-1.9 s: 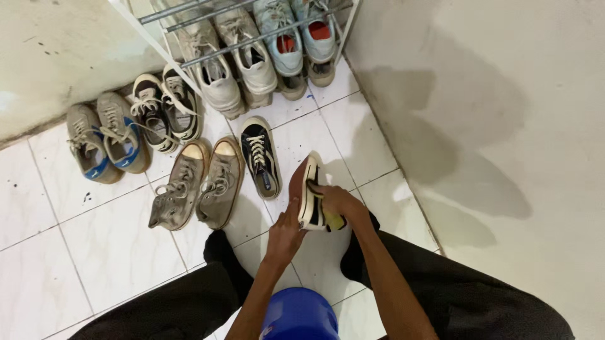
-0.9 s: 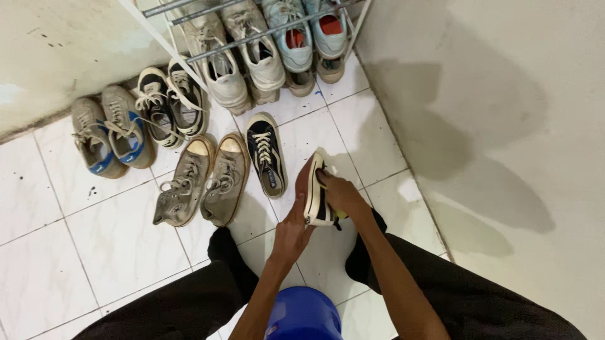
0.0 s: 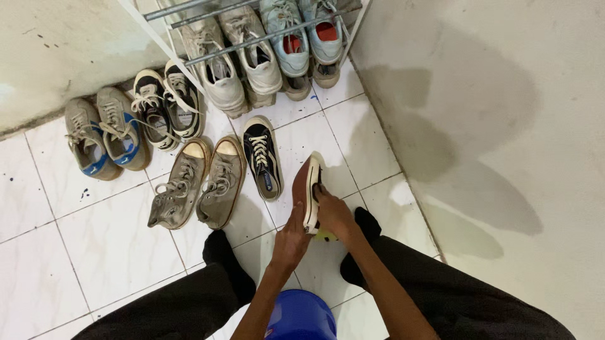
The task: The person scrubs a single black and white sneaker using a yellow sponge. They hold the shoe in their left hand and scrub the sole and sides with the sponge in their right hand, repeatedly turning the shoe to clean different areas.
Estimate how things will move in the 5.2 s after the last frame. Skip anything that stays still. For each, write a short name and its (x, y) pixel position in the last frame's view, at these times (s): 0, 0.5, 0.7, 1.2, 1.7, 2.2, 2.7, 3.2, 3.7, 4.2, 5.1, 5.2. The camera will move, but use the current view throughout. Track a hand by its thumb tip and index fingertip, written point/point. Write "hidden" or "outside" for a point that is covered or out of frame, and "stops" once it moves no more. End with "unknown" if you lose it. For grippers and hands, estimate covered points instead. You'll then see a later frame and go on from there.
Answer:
yellow sponge cloth with dark edge: (326, 231) (330, 225) (328, 225) (322, 227) (329, 221) (318, 183) (318, 177) (318, 187) (322, 185) (321, 173) (319, 173) (320, 178)
left hand: (308, 235)/(297, 203) (307, 236)/(295, 205) (309, 234)/(296, 204) (309, 234)/(307, 199) (296, 236)/(318, 206) (294, 232)/(315, 202) (301, 232)/(318, 203) (301, 229)/(316, 201) (302, 232)/(318, 203) (309, 229)/(319, 201) stops
right hand: (322, 205)/(317, 183) (327, 202)/(314, 178) (323, 204)/(313, 184) (312, 183)/(311, 175) (313, 190)/(312, 186) (319, 183)/(313, 178) (317, 176)/(313, 170) (314, 188)/(314, 186) (318, 185)/(320, 187) (318, 172)/(317, 169) (317, 172)/(316, 166) (317, 178)/(314, 175)

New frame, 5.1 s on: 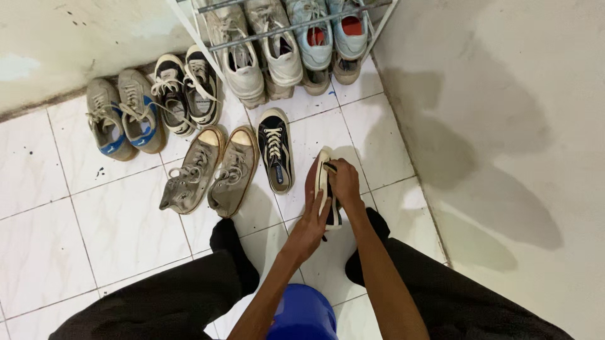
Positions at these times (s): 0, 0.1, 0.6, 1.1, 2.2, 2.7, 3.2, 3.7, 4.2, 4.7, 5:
black and white sneaker with brown sole: (321, 186) (323, 187) (324, 186) (317, 189) (324, 180) (329, 172) (346, 176) (343, 175) (341, 174) (336, 169) (332, 170)
yellow sponge cloth with dark edge: (331, 169) (331, 174) (361, 217) (348, 232) (338, 203) (345, 196) (345, 190) (341, 208) (339, 206) (335, 185) (333, 196)
left hand: (316, 227)/(328, 198) (314, 224)/(328, 196) (323, 228)/(320, 192) (324, 229)/(306, 189) (312, 193)/(311, 175) (330, 191)/(315, 163) (342, 201)/(333, 165) (340, 197)/(330, 164) (335, 192)/(328, 160) (326, 190)/(317, 154) (327, 187)/(315, 156)
right hand: (329, 167)/(328, 162) (329, 173)/(325, 170) (354, 200)/(356, 192) (344, 214)/(347, 204) (346, 185)/(347, 167) (347, 188)/(343, 173) (344, 199)/(339, 180) (350, 207)/(343, 179) (347, 206)/(340, 180) (330, 189)/(331, 164) (330, 195)/(331, 172)

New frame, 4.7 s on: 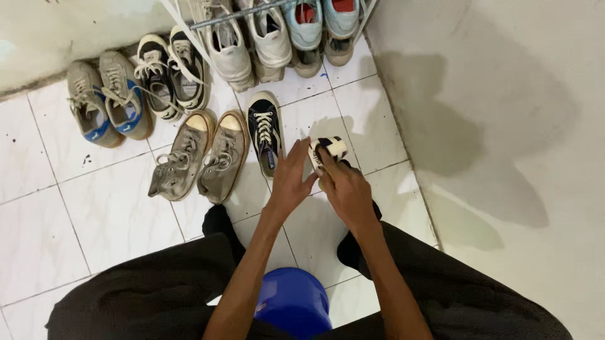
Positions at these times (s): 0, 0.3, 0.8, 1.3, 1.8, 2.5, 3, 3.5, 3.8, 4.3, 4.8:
black and white sneaker with brown sole: (327, 153) (323, 154) (327, 159) (327, 160) (325, 160) (324, 158) (322, 158) (322, 159) (321, 156) (312, 161) (313, 156)
yellow sponge cloth with dark edge: (325, 168) (324, 180) (330, 180) (330, 177) (328, 178) (329, 177) (327, 180) (333, 180) (324, 178) (333, 168) (328, 183)
left hand: (318, 175)/(308, 138) (318, 172)/(306, 139) (323, 179)/(314, 143) (325, 180)/(317, 145) (323, 179)/(313, 145) (323, 178)/(313, 143) (324, 177)/(311, 143) (321, 178)/(308, 144) (322, 180)/(308, 145) (316, 188)/(294, 149) (327, 182)/(307, 138)
right hand: (320, 173)/(322, 148) (321, 179)/(322, 155) (336, 169)/(329, 150) (338, 164)/(331, 151) (333, 169)/(326, 155) (335, 165)/(328, 150) (332, 161)/(327, 147) (339, 166)/(336, 150) (327, 171)/(319, 150) (335, 170)/(331, 152) (335, 177)/(332, 156)

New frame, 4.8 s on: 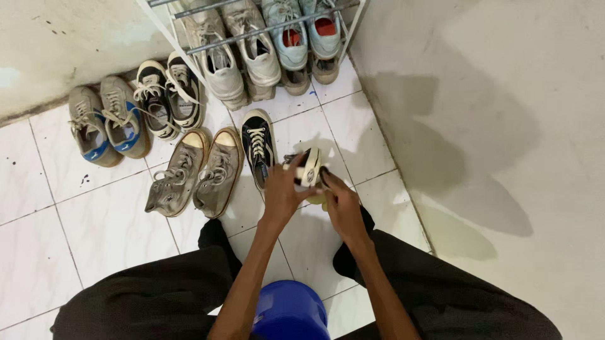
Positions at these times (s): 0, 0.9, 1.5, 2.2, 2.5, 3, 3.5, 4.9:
yellow sponge cloth with dark edge: (321, 194) (328, 177) (322, 193) (318, 199) (322, 199) (321, 197) stops
left hand: (321, 193)/(301, 152) (327, 192)/(317, 157) (320, 189)/(310, 155) stops

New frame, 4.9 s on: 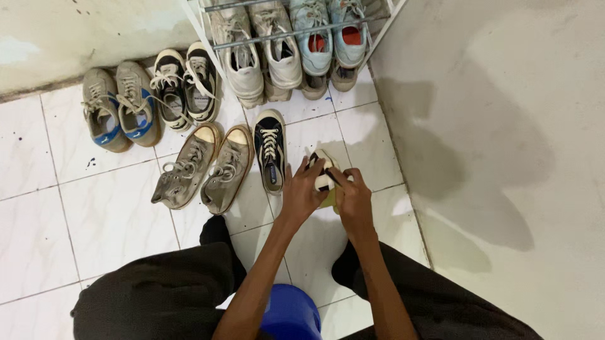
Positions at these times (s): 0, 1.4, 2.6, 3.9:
right hand: (339, 187)/(331, 170) (338, 187)/(336, 173) (344, 184)/(339, 167) (343, 184)/(346, 179)

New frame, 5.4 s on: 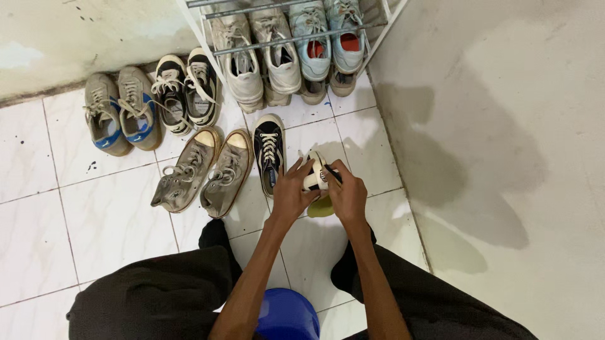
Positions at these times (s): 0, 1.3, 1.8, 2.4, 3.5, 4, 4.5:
black and white sneaker with brown sole: (317, 174) (320, 188) (316, 180) (331, 206) (311, 186) (319, 172) (319, 174)
yellow sponge cloth with dark edge: (322, 204) (340, 211) (342, 200) (350, 190) (320, 229) (332, 192) (328, 195)
left hand: (324, 194)/(312, 161) (325, 220)/(321, 187) (332, 212)/(324, 183) (325, 224)/(327, 178) (322, 199)/(316, 156) (320, 193)/(308, 150) (322, 194)/(309, 151)
right hand: (326, 170)/(328, 171) (329, 216)/(342, 198) (333, 207)/(343, 190) (344, 211)/(346, 185) (329, 189)/(334, 171) (326, 187)/(332, 166) (324, 191)/(329, 170)

